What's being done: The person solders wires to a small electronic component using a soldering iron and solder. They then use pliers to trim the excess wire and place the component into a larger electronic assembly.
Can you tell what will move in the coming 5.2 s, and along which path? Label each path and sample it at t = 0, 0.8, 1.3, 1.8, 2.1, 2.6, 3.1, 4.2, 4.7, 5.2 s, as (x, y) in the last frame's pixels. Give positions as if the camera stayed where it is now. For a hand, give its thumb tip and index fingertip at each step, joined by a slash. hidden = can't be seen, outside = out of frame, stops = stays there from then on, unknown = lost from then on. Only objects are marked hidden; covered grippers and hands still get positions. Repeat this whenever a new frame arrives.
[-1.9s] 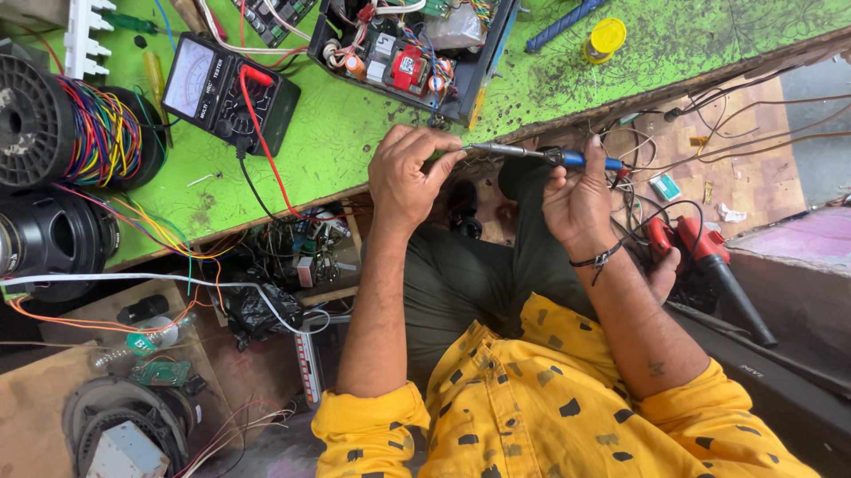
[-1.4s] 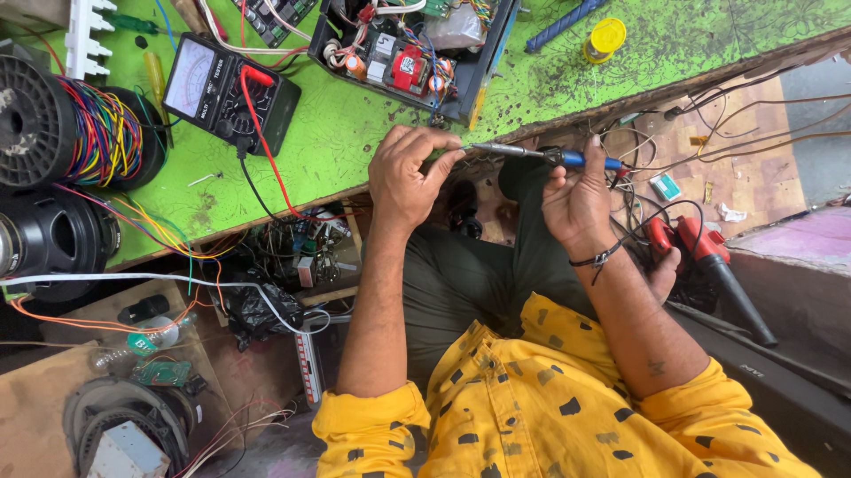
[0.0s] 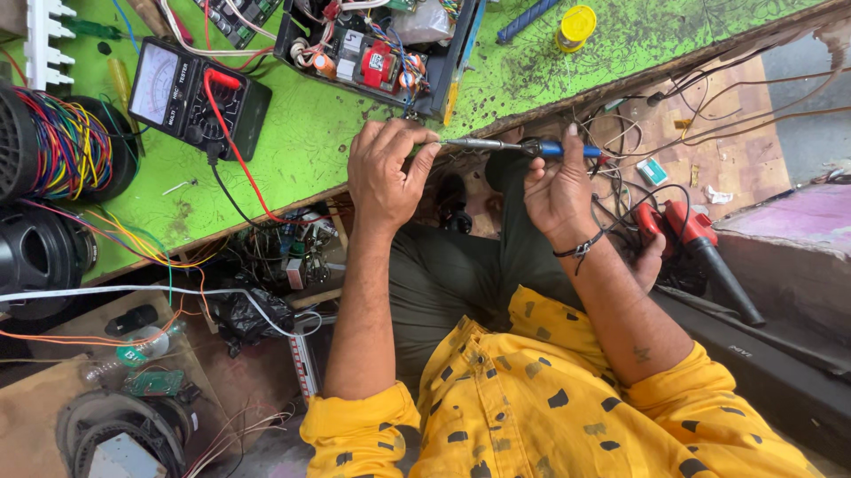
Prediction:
blue-handled soldering iron: (529, 147) (535, 155) (542, 153) (546, 157) (546, 158) (544, 156) (545, 157) (545, 151) (547, 150) (588, 153)
short thin green wire: (440, 141) (418, 146) (425, 149) (433, 151) (435, 151) (432, 149) (433, 151) (436, 145) (439, 143) (438, 155)
left hand: (439, 143)/(430, 138) (413, 154)/(411, 136) (414, 157)/(414, 144) (427, 165)/(426, 155) (432, 165)/(429, 157) (431, 163)/(428, 155) (430, 164)/(428, 156) (431, 159)/(429, 148) (434, 157)/(432, 145) (430, 164)/(425, 155)
right hand: (575, 131)/(562, 141) (585, 137)/(566, 144) (572, 151)/(572, 150) (581, 157)/(574, 151) (580, 156)/(574, 150) (580, 155)/(573, 150) (579, 155)/(573, 151) (583, 149)/(572, 145) (585, 149)/(572, 145) (633, 148)/(615, 146)

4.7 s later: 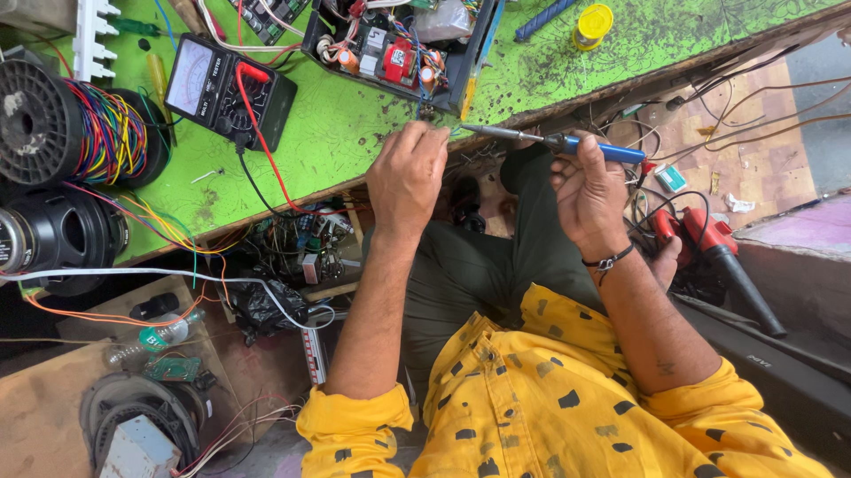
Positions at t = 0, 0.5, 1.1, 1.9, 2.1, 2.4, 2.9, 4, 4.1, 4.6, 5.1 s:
blue-handled soldering iron: (555, 142) (594, 146) (667, 140) (660, 136) (657, 138) (594, 143) (546, 149) (549, 152) stops
short thin green wire: (451, 129) (449, 139) (425, 126) (431, 137) (430, 137) hidden hidden (451, 133) stops
left hand: (445, 143)/(444, 130) (442, 148)/(438, 139) (425, 137)/(420, 127) (432, 141)/(426, 137) (428, 145)/(425, 137) (415, 143)/(413, 136) (425, 140)/(422, 126) (451, 140)/(446, 131) stops
right hand: (591, 141)/(579, 138) (636, 141)/(619, 140) (692, 152)/(723, 141) (684, 148)/(711, 136) (684, 150)/(709, 138) (632, 145)/(631, 138) (579, 143)/(571, 153) (585, 149)/(568, 152) stops

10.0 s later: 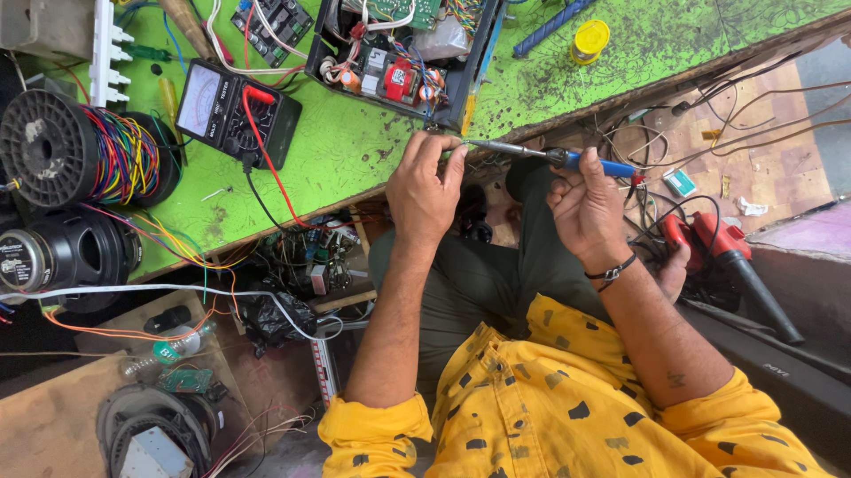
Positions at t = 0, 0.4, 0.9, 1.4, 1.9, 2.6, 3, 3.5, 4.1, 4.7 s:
blue-handled soldering iron: (556, 157) (557, 163) (627, 172) outside outside outside outside outside (662, 113) (540, 165)
short thin green wire: (463, 142) (465, 151) hidden hidden hidden hidden hidden hidden hidden (411, 171)
left hand: (465, 148)/(454, 146) (466, 153)/(456, 152) (327, 143)/(329, 138) (340, 173)/(343, 172) (334, 149)/(334, 142) (333, 145)/(334, 141) (333, 144)/(333, 140) (335, 144)/(335, 140) (338, 152)/(337, 145) (409, 180)/(403, 172)
right hand: (595, 152)/(574, 161) (597, 158)/(573, 167) (680, 169)/(668, 169) outside outside outside outside outside (715, 95)/(691, 115) (578, 157)/(563, 164)

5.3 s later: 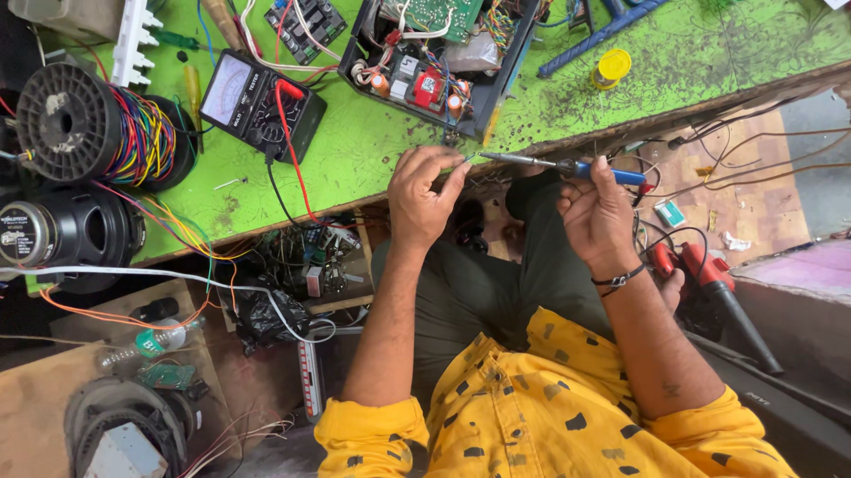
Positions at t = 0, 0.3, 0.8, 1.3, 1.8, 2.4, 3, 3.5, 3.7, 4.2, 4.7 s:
blue-handled soldering iron: (566, 167) (566, 165) (567, 165) (566, 165) (568, 162) (678, 169) outside outside outside outside (774, 120)
left hand: (465, 166)/(457, 160) (468, 165)/(460, 160) (467, 165)/(461, 159) (466, 163)/(466, 150) (469, 160)/(469, 147) (356, 130)/(355, 120) (424, 166)/(409, 134) (453, 162)/(435, 140) (463, 160)/(437, 134) (446, 152)/(433, 130) (447, 148)/(433, 126)
right hand: (605, 161)/(587, 169) (606, 160)/(586, 167) (607, 158)/(586, 167) (606, 158)/(583, 166) (608, 157)/(587, 165) (731, 171)/(700, 174) outside unknown

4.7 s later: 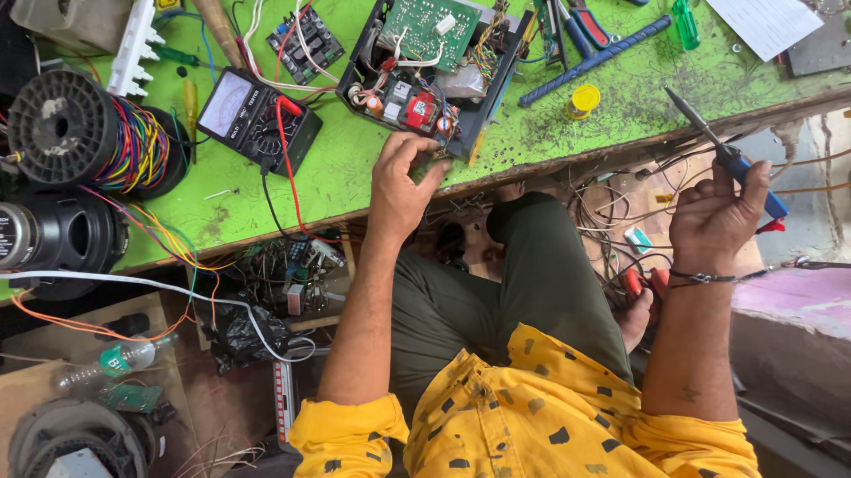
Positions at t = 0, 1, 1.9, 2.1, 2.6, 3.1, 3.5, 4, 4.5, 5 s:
blue-handled soldering iron: (727, 155) (657, 195) (526, 195) (526, 195) (524, 208) (522, 209) (519, 207) (547, 211) (640, 214) (632, 225)
small metal component with blue wires: (440, 157) (447, 161) (443, 164) (442, 164) (442, 165) (441, 167) (439, 167) (439, 168) (444, 176) (450, 176)
left hand: (444, 167)/(433, 147) (451, 168)/(450, 145) (442, 170)/(444, 148) (445, 170)/(446, 148) (445, 172)/(440, 142) (445, 176)/(439, 135) (444, 179)/(440, 136) (444, 177)/(436, 140) (442, 157)/(448, 155) (455, 155)/(454, 156)
right hand: (771, 168)/(744, 164) (677, 212)/(702, 202) (537, 215)/(554, 194) (540, 215)/(557, 195) (535, 231)/(553, 215) (531, 232)/(550, 216) (530, 230)/(547, 211) (559, 234)/(583, 213) (658, 238)/(690, 231) (653, 252)/(687, 243)

